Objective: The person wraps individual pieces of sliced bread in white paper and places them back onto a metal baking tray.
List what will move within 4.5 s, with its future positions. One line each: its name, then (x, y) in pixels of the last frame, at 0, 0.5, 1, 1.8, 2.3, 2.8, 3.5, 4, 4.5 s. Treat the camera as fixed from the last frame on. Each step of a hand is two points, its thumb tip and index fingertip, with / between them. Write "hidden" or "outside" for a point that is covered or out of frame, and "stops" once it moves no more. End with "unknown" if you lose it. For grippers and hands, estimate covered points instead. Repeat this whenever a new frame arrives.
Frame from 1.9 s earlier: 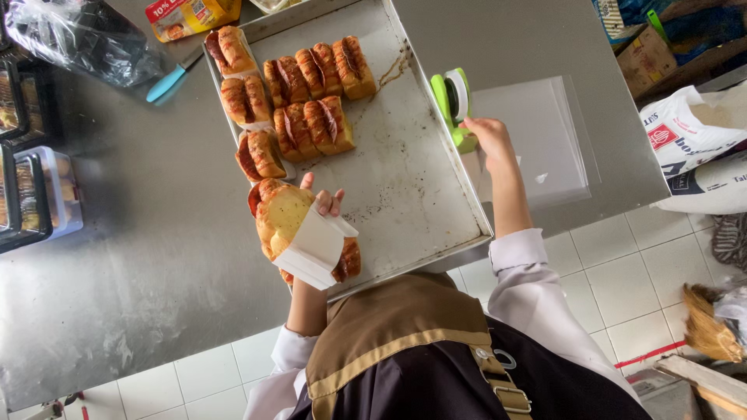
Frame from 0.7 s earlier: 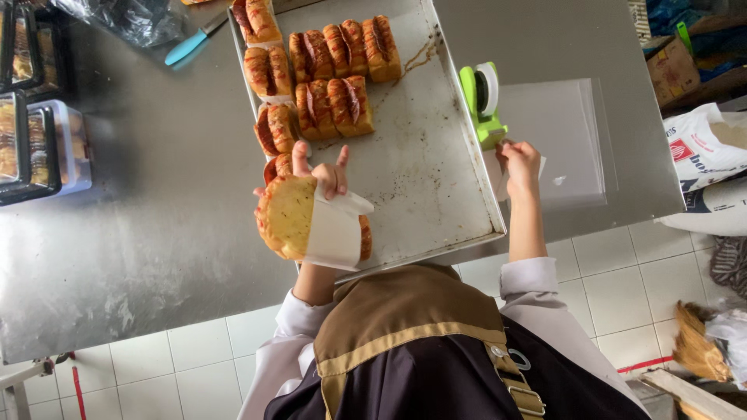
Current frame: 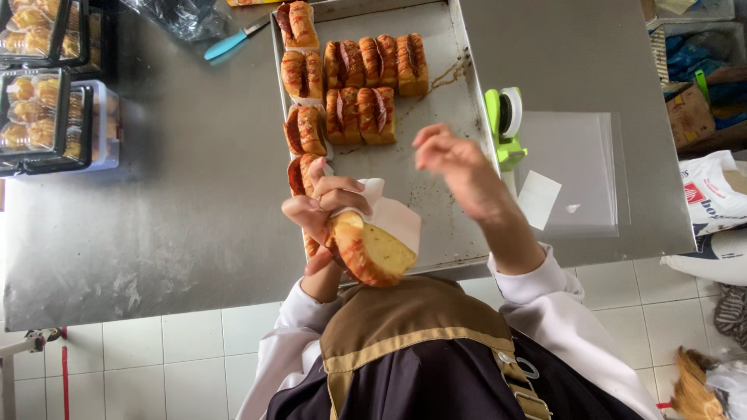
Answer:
sauce-topped bread in white paper sleeve: (376, 243) (372, 244) (390, 248) (342, 236) (344, 235) (363, 212) (395, 162) (350, 165) (340, 173)
left hand: (310, 279)/(322, 200) (324, 294)/(323, 222) (351, 301)/(343, 237) (269, 222)/(314, 165) (285, 201)/(341, 161) (325, 165)/(386, 154) (356, 166)/(361, 161) (273, 214)/(269, 202) (284, 216)/(277, 205)
right hand: (427, 159)/(426, 164) (386, 196)/(386, 210) (382, 212)/(404, 223) (395, 242)/(375, 218) (408, 243)/(378, 217) (394, 208)/(388, 193) (417, 178)/(402, 170) (366, 174)/(348, 155) (348, 161)/(338, 152)

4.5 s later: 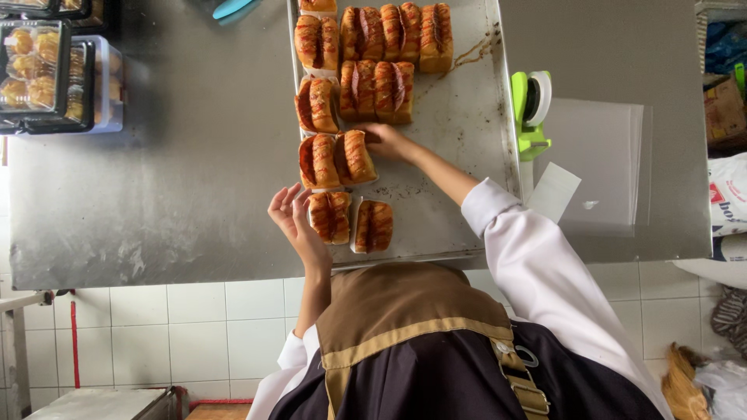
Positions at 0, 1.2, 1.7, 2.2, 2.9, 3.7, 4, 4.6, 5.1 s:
sauce-topped bread in white paper sleeve: (355, 157) (372, 155) stops
white paper sleeve: (553, 191) (560, 187) (552, 174) (394, 174) (396, 184) (391, 175) (395, 179) (393, 181) (328, 168)
left hand: (295, 201)/(287, 189) (330, 186)/(322, 171) (357, 183)/(354, 167) (378, 171)/(399, 168) (372, 177)/(396, 175) (375, 177)/(384, 166) (377, 181)/(388, 160) (370, 178)/(374, 174) (322, 179)/(331, 169)
right hand: (361, 143)/(352, 133) (535, 194)/(574, 197) (560, 178)/(582, 170) (398, 191)/(399, 178) (408, 176)/(421, 165) (408, 190)/(410, 170) (404, 192)/(417, 168) (401, 193)/(389, 179) (416, 115)/(418, 76)

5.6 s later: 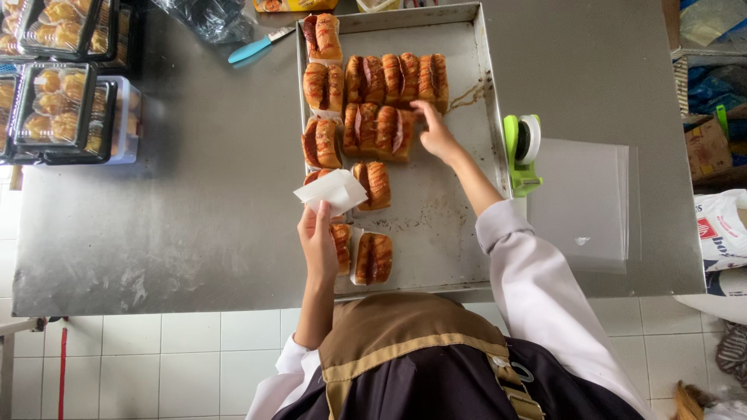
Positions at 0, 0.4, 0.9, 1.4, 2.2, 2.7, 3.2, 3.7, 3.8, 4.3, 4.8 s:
sauce-topped bread with meat slice: (394, 133) (403, 156) (439, 143) (421, 149) (396, 181) (408, 171) (396, 179) (390, 174) (390, 174) (401, 184) (394, 185)
white paper sleeve: (331, 192) (334, 193) (343, 190) (362, 188) (349, 180) (371, 178) (390, 215) (396, 209) (396, 210) (417, 206) (416, 206)
left hand: (323, 204)/(332, 193) (323, 202)/(333, 192) (327, 199)/(337, 185) (353, 203)/(360, 183) (326, 177)/(324, 157) (380, 196)/(328, 176) (389, 198)/(366, 144) (374, 191)/(359, 161) (373, 191)/(359, 163) (405, 217)/(380, 177) (398, 214)/(376, 182)
right hand: (426, 140)/(409, 105) (427, 173)/(418, 128) (447, 169)/(460, 141) (414, 196)/(423, 157) (398, 221)/(406, 172) (414, 206)/(411, 167) (423, 200)/(426, 157) (427, 194)/(427, 192) (428, 192)/(427, 193) (450, 175)/(454, 176) (442, 178)/(438, 160)

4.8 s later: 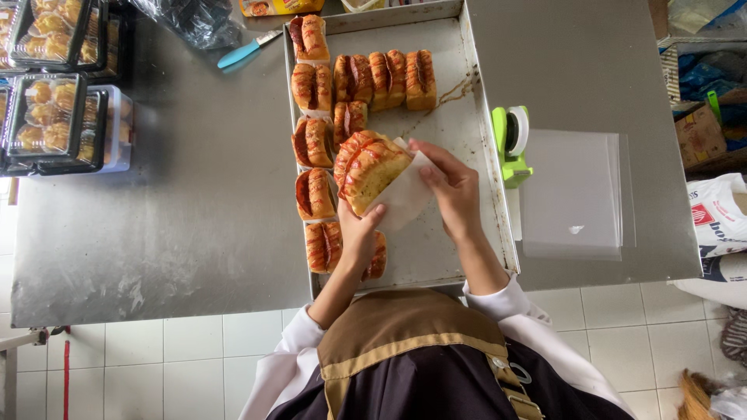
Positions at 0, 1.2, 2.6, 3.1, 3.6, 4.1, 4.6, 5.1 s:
sauce-topped bread with meat slice: (375, 174) (377, 202) (380, 208) (369, 221) (338, 198) (341, 199) (343, 198) (335, 226)
white paper sleeve: (403, 196) (412, 223) (395, 247) (386, 258) (354, 228) (359, 231) (360, 229) (381, 236)
left hand: (385, 205)/(363, 175) (385, 254)/(389, 202) (367, 224)/(377, 168) (322, 188)/(405, 154) (337, 186)/(375, 157) (343, 185)/(372, 156) (354, 191)/(377, 156) (276, 212)/(336, 142)
right hand: (425, 167)/(421, 149) (420, 170)/(424, 176) (418, 212)/(386, 193) (429, 233)/(407, 233) (493, 172)/(488, 180) (531, 156)/(528, 156) (514, 197)/(514, 205) (529, 188)/(528, 191)

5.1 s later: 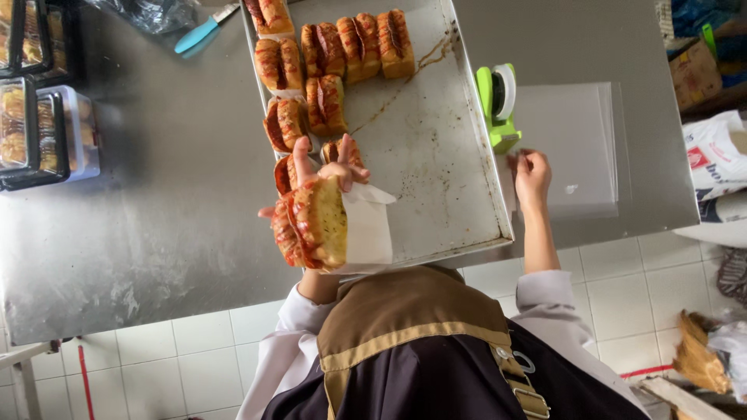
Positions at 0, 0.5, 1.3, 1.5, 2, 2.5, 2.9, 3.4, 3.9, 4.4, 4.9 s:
sauce-topped bread with meat slice: (317, 224) (337, 239) (358, 249) (360, 248) (337, 243) (375, 228) (397, 215) (410, 187) (392, 158) (378, 165) (378, 165)
white paper sleeve: (366, 229) (383, 227) (392, 227) (395, 228) (384, 233) (379, 269) (399, 257) (409, 220) (397, 186) (380, 192) (380, 192)
left hand: (252, 216)/(307, 133) (268, 254)/(300, 158) (301, 280)/(318, 185) (299, 278)/(317, 183) (266, 244)/(313, 159) (327, 182)/(394, 165) (362, 178)/(391, 170) (351, 171)/(377, 164) (293, 193)/(292, 180) (284, 204)/(283, 193) (301, 195)/(290, 182)
right hand: (521, 155)/(520, 158) (405, 149)/(407, 165) (374, 196)/(389, 219) (376, 204)/(380, 219) (392, 210)/(381, 195) (386, 236)/(375, 213) (405, 225)/(397, 202) (422, 190)/(403, 190) (403, 180)/(379, 134) (405, 147)/(362, 127) (538, 162)/(558, 156)

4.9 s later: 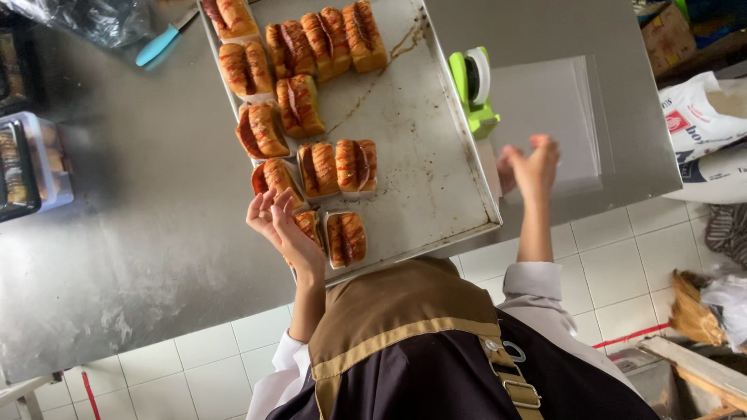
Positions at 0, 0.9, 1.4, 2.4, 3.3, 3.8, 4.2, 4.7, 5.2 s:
sauce-topped bread with meat slice: (300, 106) (300, 106) (300, 106) (300, 106) (300, 106) (308, 126) (317, 132) (343, 121) (368, 125)
white paper sleeve: (490, 169) (509, 164) (385, 177) (328, 203) (257, 224) (261, 220) (276, 207) (281, 181) (303, 176)
left hand: (274, 207)/(263, 194) (287, 202)/(281, 188) (369, 186)/(378, 176) (318, 198)/(281, 203) (250, 232)/(261, 216) (255, 235)/(261, 220) (300, 216)/(293, 209) (253, 202)/(267, 182) (275, 189)/(296, 168)
right hand: (513, 148)/(532, 140) (519, 155)/(527, 166) (389, 171)/(396, 160) (357, 217)/(365, 213) (326, 100)/(311, 82) (340, 116)/(325, 103) (341, 140)/(317, 103) (361, 135)/(360, 102) (364, 181)/(366, 131)

